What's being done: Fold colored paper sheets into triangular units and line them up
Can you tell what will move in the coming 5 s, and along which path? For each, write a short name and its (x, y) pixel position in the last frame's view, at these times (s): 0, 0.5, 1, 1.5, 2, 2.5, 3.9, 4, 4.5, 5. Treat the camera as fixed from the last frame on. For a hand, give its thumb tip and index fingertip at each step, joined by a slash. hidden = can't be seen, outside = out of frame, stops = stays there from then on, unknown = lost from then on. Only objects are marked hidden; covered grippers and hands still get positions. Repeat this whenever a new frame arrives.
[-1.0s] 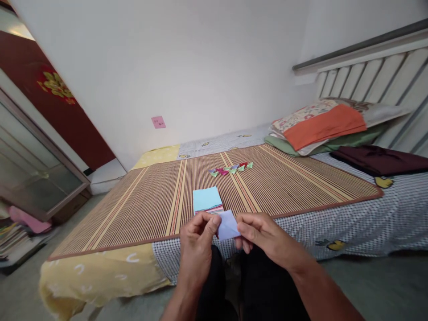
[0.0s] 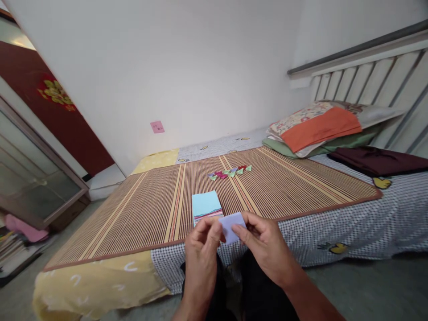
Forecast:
lavender origami paper: (232, 227) (234, 234) (234, 230) (230, 231) (229, 240) (227, 243) (233, 249) (234, 254) (224, 231) (224, 229)
left hand: (223, 221)/(224, 235) (227, 228)/(222, 244) (226, 232)/(221, 224) (221, 230)/(220, 234) (222, 228)/(219, 233) (223, 230)/(220, 235) (237, 239)/(229, 249) (235, 241)/(226, 252) (219, 222)/(218, 232) (219, 220)/(218, 231)
right hand: (230, 224)/(230, 235) (231, 231)/(229, 242) (231, 230)/(225, 233) (227, 233)/(224, 238) (230, 228)/(231, 240) (226, 229)/(230, 243) (225, 230)/(231, 240) (225, 233)/(232, 241) (226, 229)/(233, 251) (226, 234)/(232, 251)

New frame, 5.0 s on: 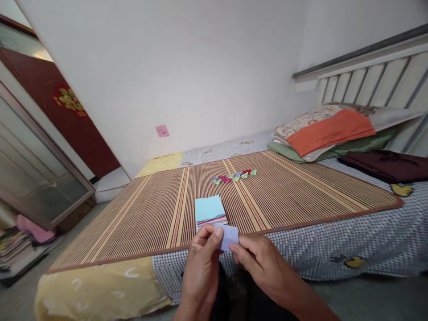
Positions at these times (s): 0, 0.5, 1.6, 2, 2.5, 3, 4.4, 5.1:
lavender origami paper: (228, 237) (216, 225) (219, 194) (216, 194) (209, 188) (209, 187) (210, 189) (212, 186)
left hand: (222, 228)/(221, 240) (216, 216)/(216, 231) (218, 198)/(220, 191) (215, 197)/(216, 191) (208, 192)/(208, 187) (209, 190)/(210, 185) (208, 191)/(211, 186) (210, 188)/(213, 185)
right hand: (230, 243)/(236, 262) (217, 219)/(219, 229) (217, 185)/(220, 190) (215, 185)/(217, 189) (212, 189)/(208, 187) (210, 188)/(207, 189) (212, 188)/(208, 189) (212, 186)/(211, 190)

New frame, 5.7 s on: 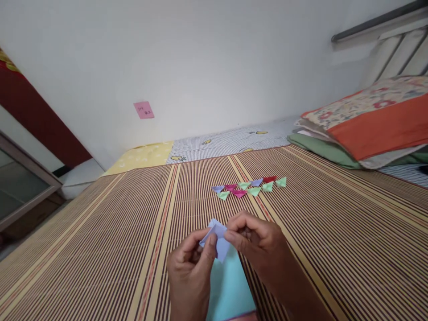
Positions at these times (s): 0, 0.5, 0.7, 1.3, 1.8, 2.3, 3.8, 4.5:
lavender origami paper: (218, 239) (220, 237) (221, 239) (226, 235) (227, 240) (226, 240) (230, 247) (229, 240)
left hand: (217, 234)/(217, 233) (221, 245)/(222, 234) (223, 244)/(224, 231) (220, 236)/(221, 225) (221, 235)/(217, 228) (218, 234)/(220, 231) (222, 236)/(226, 236) (223, 233)/(233, 245)
right hand: (224, 231)/(228, 242) (218, 239)/(215, 246) (221, 235)/(219, 244) (225, 230)/(226, 238) (228, 228)/(230, 242) (229, 228)/(230, 239) (232, 227)/(230, 240) (238, 226)/(233, 235)

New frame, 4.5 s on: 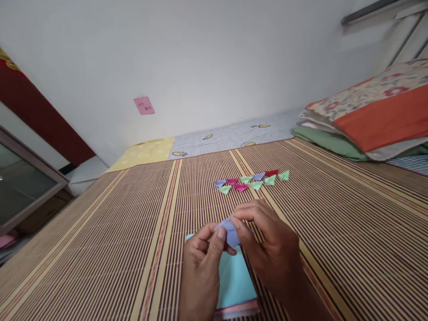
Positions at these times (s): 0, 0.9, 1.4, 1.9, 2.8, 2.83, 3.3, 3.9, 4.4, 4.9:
lavender origami paper: (229, 233) (218, 233) (221, 233) (232, 240) (219, 226) (215, 223) (217, 223) (217, 226) (213, 228) (212, 225)
left hand: (223, 225)/(234, 238) (216, 227)/(217, 239) (216, 226)/(220, 245) (231, 233)/(236, 248) (215, 228)/(212, 240) (211, 225)/(209, 237) (222, 230)/(221, 235) (213, 227)/(218, 231) (210, 232)/(210, 241) (215, 232)/(217, 240)
right hand: (238, 219)/(234, 227) (233, 215)/(230, 230) (230, 221)/(232, 241) (227, 223)/(227, 238) (230, 223)/(229, 227) (227, 227)/(228, 227) (225, 228)/(224, 238) (226, 228)/(222, 231) (219, 235)/(217, 232) (224, 229)/(222, 235)

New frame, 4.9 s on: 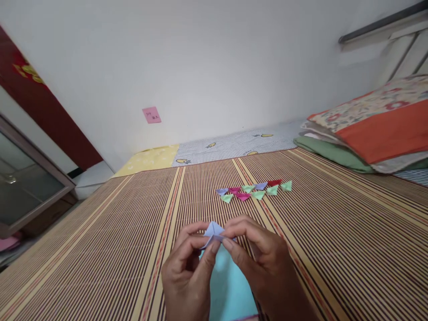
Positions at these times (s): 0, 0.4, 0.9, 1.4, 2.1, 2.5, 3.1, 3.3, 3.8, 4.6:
lavender origami paper: (214, 234) (219, 235) (223, 233) (224, 235) (222, 239) (215, 235) (218, 234) (217, 234) (224, 231) (222, 244)
left hand: (217, 241)/(219, 249) (222, 242)/(219, 242) (217, 236)/(214, 243) (219, 239)/(216, 245) (223, 240)/(223, 249) (208, 236)/(207, 248) (213, 236)/(211, 250) (212, 236)/(210, 251) (219, 236)/(217, 242) (220, 238)/(219, 244)
right hand: (226, 239)/(223, 245) (224, 235)/(223, 247) (228, 231)/(227, 240) (229, 230)/(230, 236) (226, 233)/(223, 243) (227, 236)/(223, 248) (230, 230)/(229, 247) (231, 231)/(230, 249) (226, 230)/(225, 246) (227, 237)/(236, 260)

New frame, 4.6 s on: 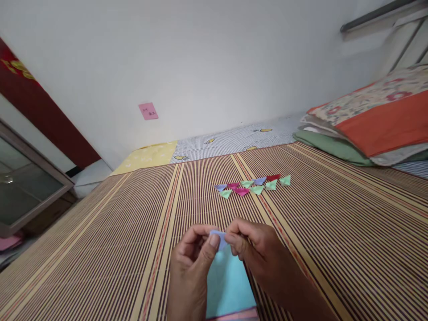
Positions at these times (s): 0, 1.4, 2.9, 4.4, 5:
lavender origami paper: (220, 239) (230, 255) (226, 239) (220, 240) (210, 236)
left hand: (217, 233)/(217, 239) (226, 240)/(222, 251) (219, 230)/(230, 252) (213, 232)/(216, 241) (207, 230)/(203, 233)
right hand: (225, 232)/(234, 254) (234, 229)/(243, 254) (236, 234)/(224, 239) (219, 238)/(224, 249) (217, 239)/(227, 259)

